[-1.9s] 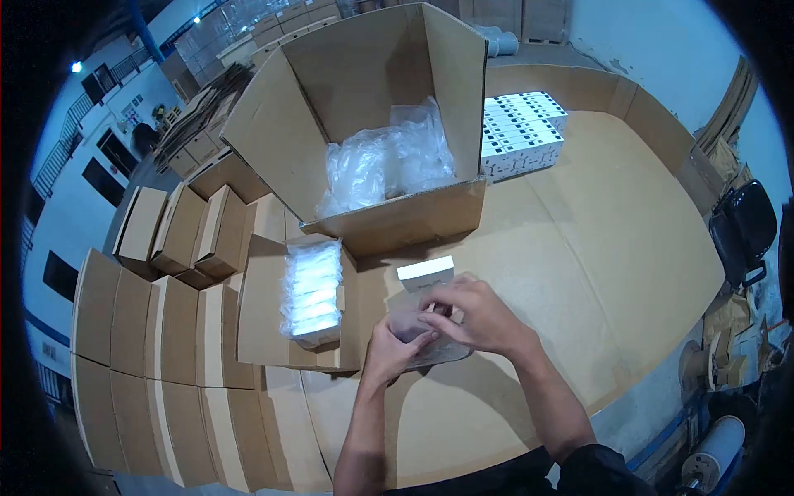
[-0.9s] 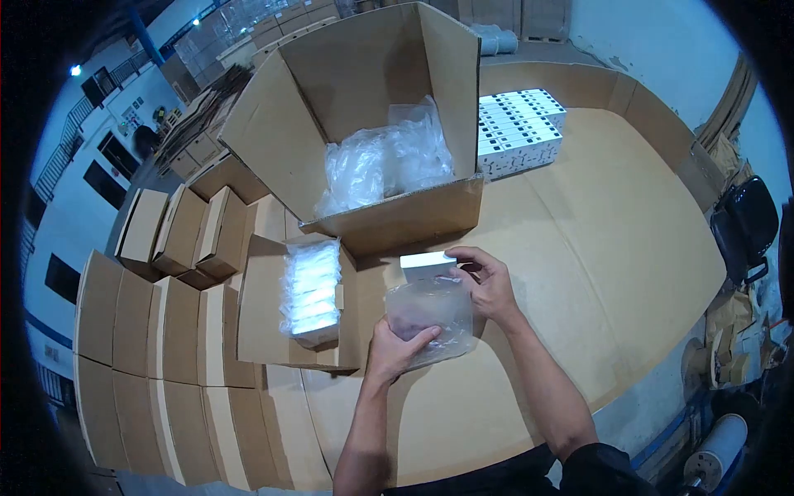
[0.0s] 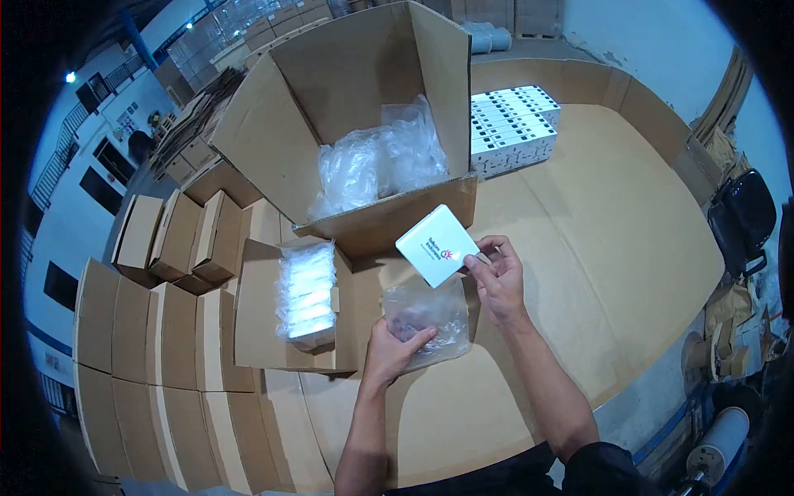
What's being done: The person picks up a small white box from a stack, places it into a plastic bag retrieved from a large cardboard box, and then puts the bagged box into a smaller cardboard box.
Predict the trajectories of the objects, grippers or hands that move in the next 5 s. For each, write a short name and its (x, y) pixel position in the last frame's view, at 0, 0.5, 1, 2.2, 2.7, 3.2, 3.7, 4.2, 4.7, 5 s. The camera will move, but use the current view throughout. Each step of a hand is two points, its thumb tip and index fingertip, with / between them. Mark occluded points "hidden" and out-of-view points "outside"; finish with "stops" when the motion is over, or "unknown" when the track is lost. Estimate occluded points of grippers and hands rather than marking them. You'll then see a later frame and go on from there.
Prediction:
small white box with logo: (437, 246) (431, 262) (433, 271) (424, 288) (418, 285) (421, 305) (425, 321) (423, 313) (418, 301) (420, 303)
clear plastic bag: (427, 322) (424, 320) (426, 326) (426, 339) (424, 334) (424, 328) (424, 322) (420, 313) (415, 295) (413, 298)
left hand: (435, 331)/(423, 318) (432, 329)/(420, 316) (432, 329)/(421, 317) (408, 307)/(413, 307) (381, 301)/(404, 299) (377, 300)/(395, 285) (377, 300)/(395, 284) (371, 303)/(389, 285) (362, 289)/(380, 272) (412, 303)/(402, 284)
right hand: (468, 259)/(477, 245) (463, 264)/(472, 251) (464, 266)/(471, 254) (443, 285)/(445, 261) (439, 306)/(436, 257) (441, 294)/(433, 275) (444, 289)/(439, 285) (443, 283)/(432, 270) (436, 296)/(431, 270) (435, 296)/(430, 278)

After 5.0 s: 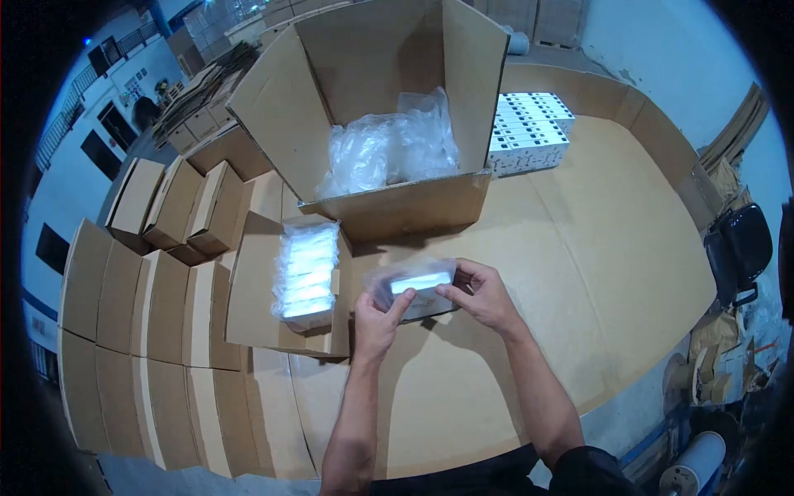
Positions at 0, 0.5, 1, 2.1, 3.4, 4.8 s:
small white box with logo: (422, 294) (426, 295) (427, 297) (427, 294) (437, 276) (433, 296)
clear plastic bag: (416, 288) (419, 290) (422, 294) (420, 289) (429, 271) (432, 296)
left hand: (414, 292)/(405, 273) (415, 293)/(408, 280) (407, 291)/(407, 287) (404, 280)/(394, 278) (407, 292)/(388, 274) (428, 304)/(418, 284)
right hand: (438, 288)/(434, 269) (436, 292)/(432, 277) (444, 290)/(443, 287) (447, 298)/(436, 283) (452, 277)/(453, 260) (454, 300)/(443, 277)

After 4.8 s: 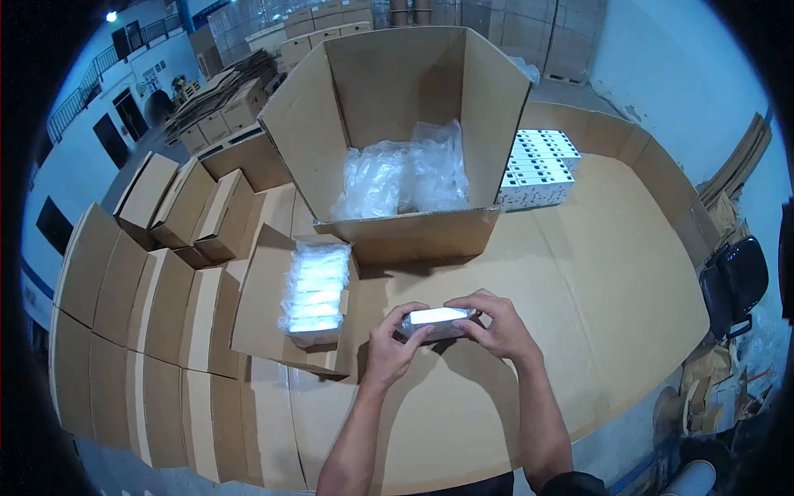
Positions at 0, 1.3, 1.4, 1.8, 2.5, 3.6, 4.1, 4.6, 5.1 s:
small white box with logo: (438, 322) (437, 319) (435, 316) (421, 296) (320, 324) (306, 333) (311, 339) stops
clear plastic bag: (437, 322) (436, 320) (433, 318) (415, 294) (312, 322) (303, 331) (309, 337) stops
left hand: (432, 329)/(424, 310) (428, 325)/(420, 313) (427, 326)/(417, 312) (409, 366)/(382, 334) (406, 417)/(389, 381) (406, 413)/(391, 390) (416, 404)/(401, 373) (446, 331)/(435, 298) (453, 324)/(441, 294)
right hand: (458, 327)/(449, 305) (456, 323)/(455, 307) (455, 320)/(454, 305) (445, 309)/(448, 290) (353, 337)/(348, 310) (328, 341)/(322, 331) (371, 338)/(352, 305) (519, 288)/(518, 268) (584, 208)/(583, 193)

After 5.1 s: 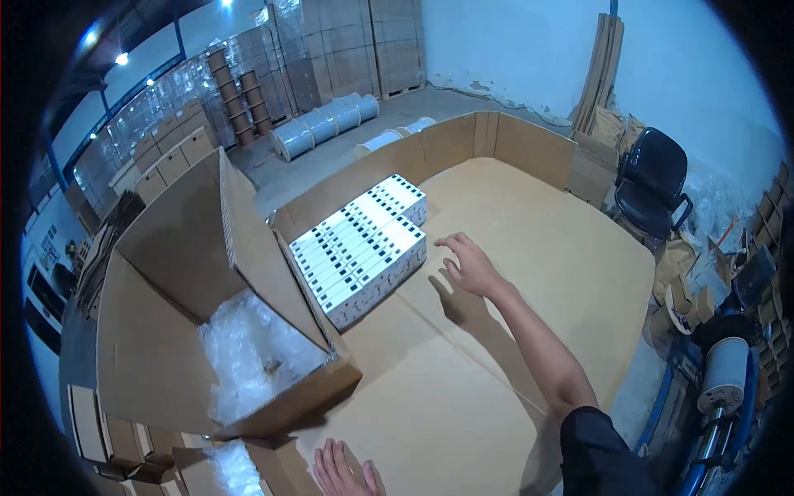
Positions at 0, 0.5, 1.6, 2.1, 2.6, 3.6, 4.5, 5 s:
small white box with logo: (416, 210) (415, 210) (444, 232) (445, 315) (362, 411) (316, 446) (325, 449) (322, 454)
left hand: (367, 464)/(339, 445) (367, 462)/(341, 443) (368, 465)/(343, 444) (363, 461)/(342, 445) (338, 462)/(324, 450) (316, 465)/(301, 450) (319, 468)/(303, 454) (323, 469)/(285, 453)
right hand: (448, 262)/(439, 245) (431, 229)/(415, 198) (456, 229)/(451, 216) (457, 316)/(456, 299) (379, 411)/(373, 396) (342, 451)/(337, 447) (348, 451)/(339, 431) (355, 452)/(334, 422)

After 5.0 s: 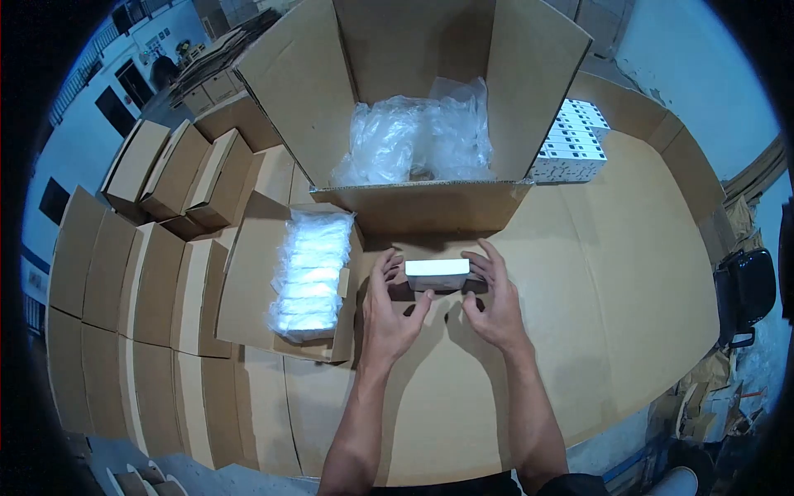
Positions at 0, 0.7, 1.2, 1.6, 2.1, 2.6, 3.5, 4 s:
clear plastic bag: hidden hidden hidden (438, 172) (441, 135) (448, 130) (435, 78) (450, 317)
left hand: (425, 291)/(397, 253) (437, 134)/(451, 119) (434, 178)/(448, 165) (431, 181)/(437, 175) (444, 128)/(435, 115) (455, 129)/(445, 123) (429, 71)/(423, 64) (425, 300)/(438, 293)
right hand: (468, 292)/(476, 247) (494, 275)/(496, 249) (492, 277)/(494, 251) (492, 277)/(493, 252) (492, 277)/(492, 252) (492, 276)/(492, 252) (494, 279)/(495, 258) (502, 286)/(499, 272)

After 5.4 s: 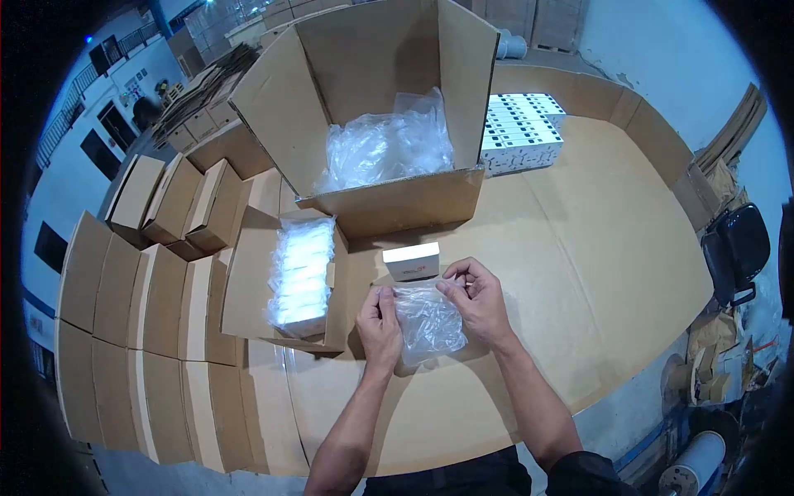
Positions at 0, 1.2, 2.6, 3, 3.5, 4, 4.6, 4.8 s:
clear plastic bag: (426, 322) (427, 306) (421, 304) (442, 311) (407, 301) (419, 311) (421, 318) (422, 320)
left hand: (385, 287)/(396, 299) (408, 296)/(403, 285) (418, 310)/(411, 303) (432, 322)/(427, 315) (374, 288)/(386, 286) (384, 288)/(397, 291) (422, 308)/(398, 287) (424, 309)/(403, 290)
right hand: (438, 287)/(443, 282) (448, 276)/(444, 284) (437, 306)/(431, 286) (472, 262)/(459, 261) (433, 311)/(439, 312) (443, 312)/(451, 302) (446, 280)/(451, 269) (439, 298)/(438, 281)

